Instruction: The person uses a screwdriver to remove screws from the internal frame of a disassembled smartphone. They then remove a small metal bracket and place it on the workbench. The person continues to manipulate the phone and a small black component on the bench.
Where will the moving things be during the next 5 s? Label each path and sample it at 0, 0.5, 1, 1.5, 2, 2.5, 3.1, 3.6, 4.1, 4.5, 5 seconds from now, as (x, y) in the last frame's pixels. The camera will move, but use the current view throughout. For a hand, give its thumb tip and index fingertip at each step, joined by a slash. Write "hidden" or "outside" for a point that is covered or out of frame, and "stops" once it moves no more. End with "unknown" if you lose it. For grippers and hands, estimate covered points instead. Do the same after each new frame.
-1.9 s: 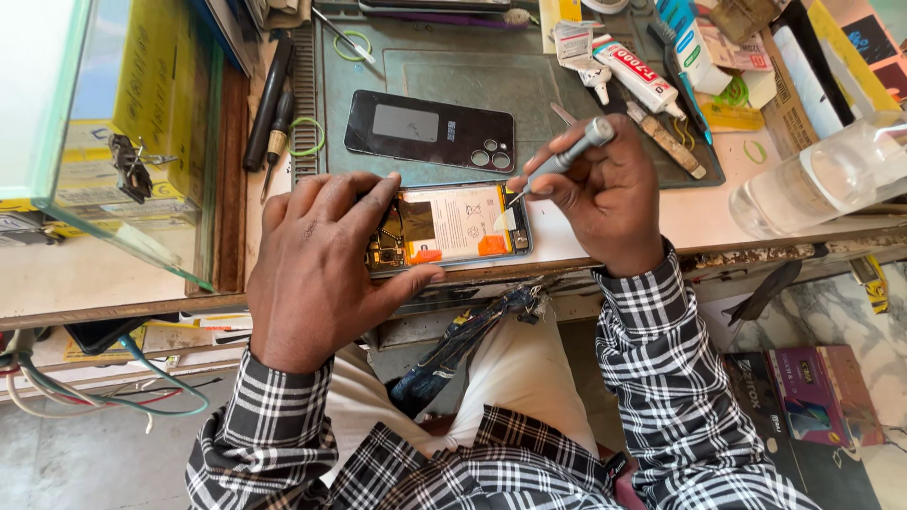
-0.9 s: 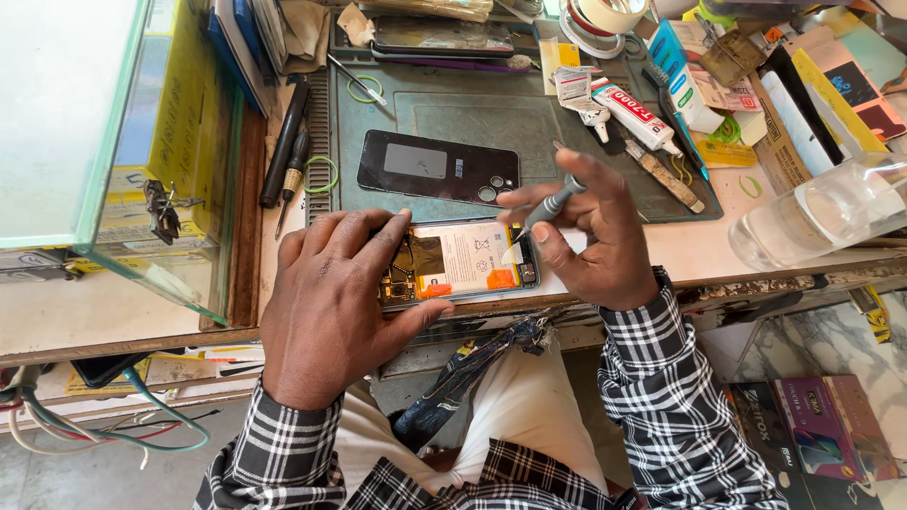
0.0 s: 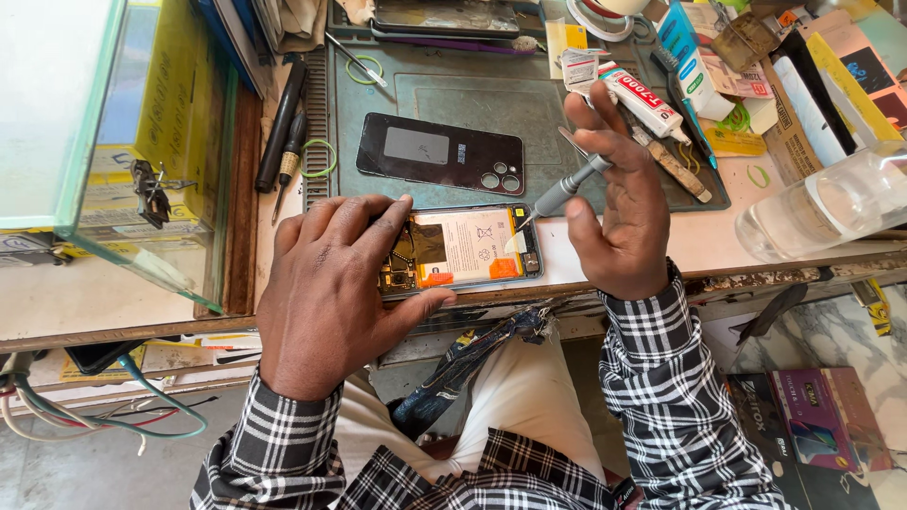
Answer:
grey precision screwdriver: (561, 191) (563, 189) (564, 187) (564, 186) (565, 187) (567, 186) (580, 182) (588, 185) (579, 192) (580, 172) (573, 176)
right hand: (567, 200)/(579, 142) (569, 197)/(579, 137) (575, 200)/(584, 135) (572, 197)/(582, 131) (579, 199)/(586, 129) (591, 199)/(587, 130) (564, 200)/(623, 115) (580, 198)/(592, 167) (577, 200)/(580, 172) (558, 183)/(600, 137) (552, 188)/(596, 126)

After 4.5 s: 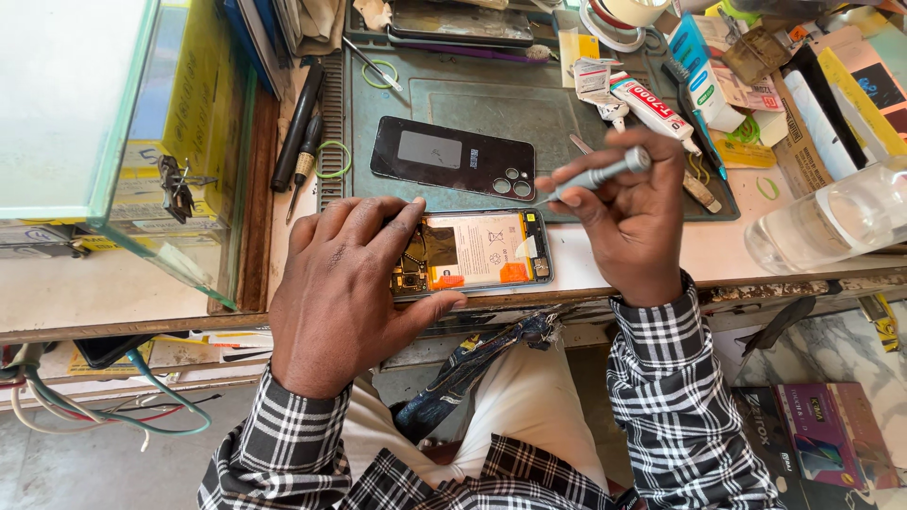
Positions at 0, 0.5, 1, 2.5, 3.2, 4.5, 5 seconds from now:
right hand: (567, 191)/(610, 146) (561, 195)/(606, 135) (553, 206)/(609, 138) (588, 201)/(612, 135) (588, 197)/(613, 128) (574, 194)/(620, 125) (587, 195)/(643, 116)

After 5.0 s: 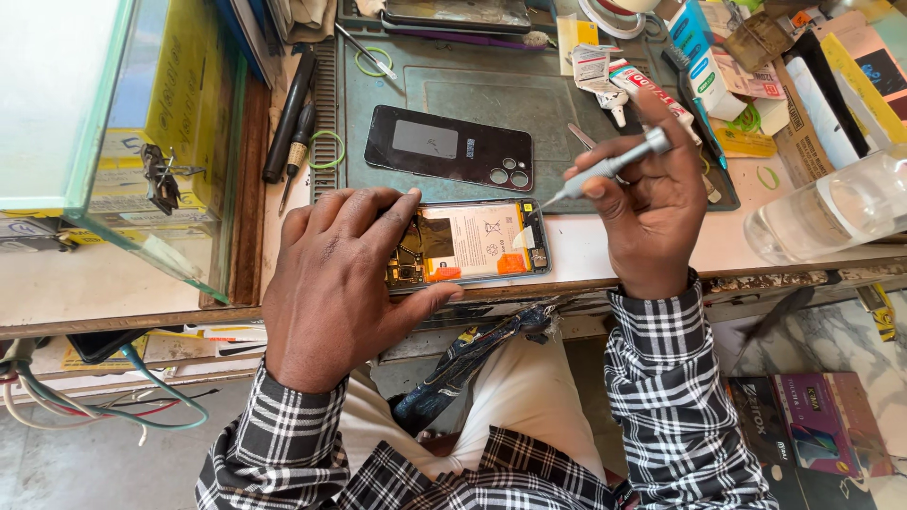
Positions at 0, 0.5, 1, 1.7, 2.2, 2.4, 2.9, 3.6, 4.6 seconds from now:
grey precision screwdriver: (601, 171) (600, 183) (589, 182) (589, 186) (604, 176) (593, 172) (579, 169) stops
opened smartphone with exposed battery: (465, 242) (463, 242) (462, 242) (460, 242) (459, 242) (455, 242) (436, 243) stops
left hand: (456, 295)/(409, 190) (453, 294)/(408, 190) (450, 293)/(407, 191) (450, 292)/(406, 191) (455, 293)/(410, 183) (481, 279)/(458, 219) (487, 251)/(482, 255) (491, 249)/(485, 236) (508, 238)/(481, 233)
right hand: (585, 186)/(642, 105) (605, 187)/(599, 168) (593, 182)/(581, 168) (583, 185)/(581, 174) (600, 173)/(594, 161) (587, 170)/(583, 160) (563, 172)/(564, 168) stops

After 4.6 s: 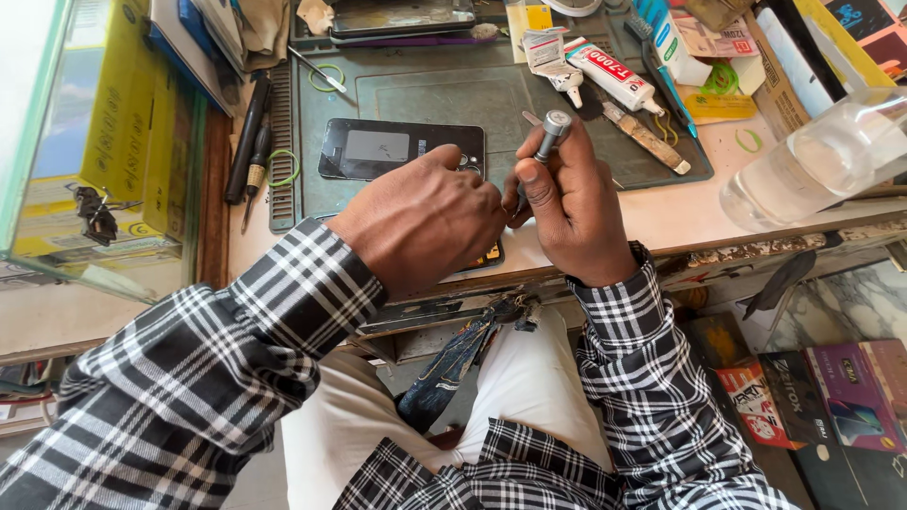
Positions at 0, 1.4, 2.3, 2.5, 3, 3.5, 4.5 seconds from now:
grey precision screwdriver: (540, 160) (541, 162) (569, 145) (594, 138) (622, 148) (530, 207) (500, 231)
opened smartphone with exposed battery: (410, 241) (413, 242) (417, 240) (425, 234) (470, 223) (479, 220) (481, 221)
left hand: (481, 231)/(456, 228) (410, 243)/(441, 224) (371, 293)/(308, 208) (379, 283)/(322, 210) (429, 271)/(382, 187) (434, 278)/(393, 192) (448, 297)/(396, 194)
right hand: (521, 163)/(527, 151) (522, 165)/(528, 159) (553, 150)/(556, 147) (579, 135)/(578, 142) (601, 146)/(613, 115) (506, 229)/(552, 162) (475, 254)/(510, 191)

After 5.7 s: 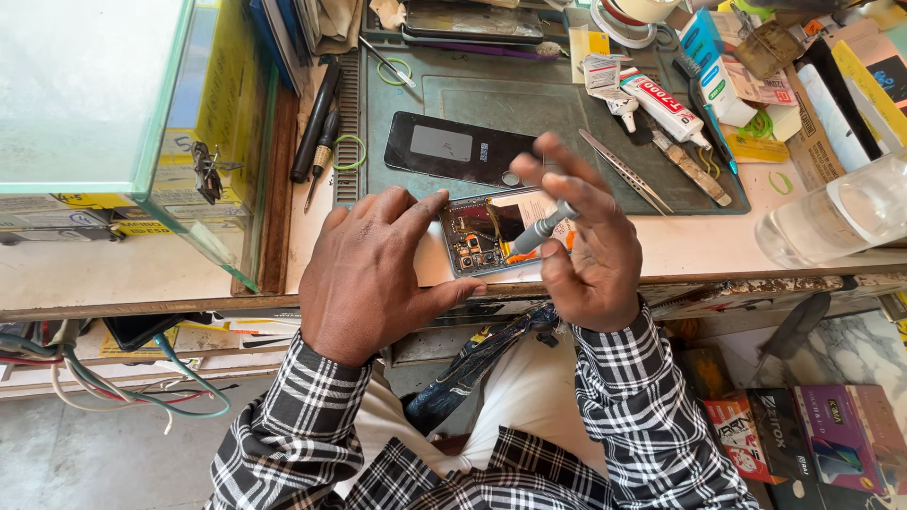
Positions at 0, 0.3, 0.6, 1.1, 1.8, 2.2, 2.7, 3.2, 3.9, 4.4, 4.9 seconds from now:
grey precision screwdriver: (539, 232) (539, 229) (545, 229) (545, 225) (551, 226) (556, 220) (690, 168) (673, 176) (617, 194) (543, 202) (544, 216)
right hand: (550, 237)/(553, 183) (548, 236)/(548, 178) (541, 234)/(551, 180) (537, 235)/(551, 175) (526, 240)/(577, 163) (543, 233)/(611, 151) (683, 159)/(707, 154) (663, 164)/(683, 164) (598, 202)/(639, 174) (526, 220)/(569, 146) (520, 230)/(567, 174)

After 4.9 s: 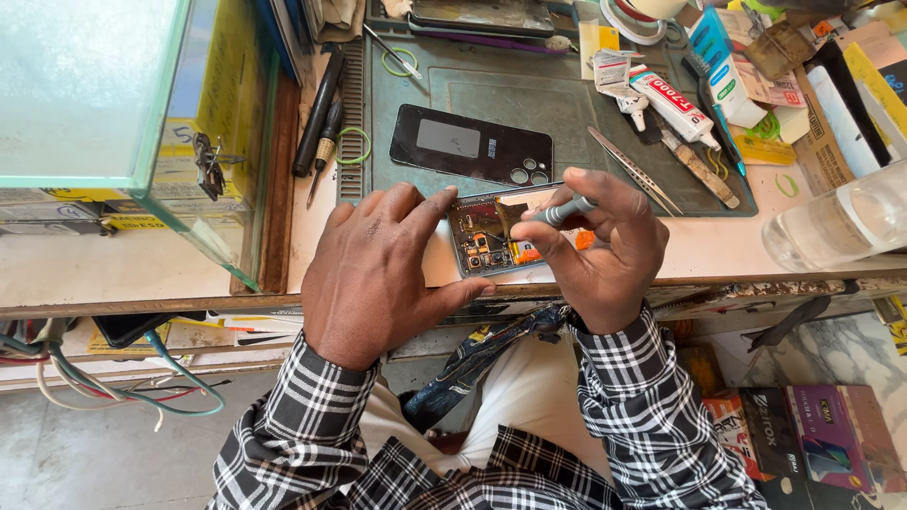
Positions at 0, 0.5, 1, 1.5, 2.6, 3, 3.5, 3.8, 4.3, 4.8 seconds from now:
grey precision screwdriver: (551, 215) (548, 211) (550, 209) (551, 210) (663, 165) (675, 171) (672, 174) (673, 177) (675, 174) (682, 176)
right hand: (525, 229)/(576, 174) (567, 224)/(568, 156) (561, 225)/(566, 159) (565, 225)/(569, 159) (644, 168)/(685, 133) (683, 159)/(687, 160) (667, 165)/(675, 164) (670, 168)/(684, 160) (666, 164)/(680, 163) (671, 164)/(690, 166)

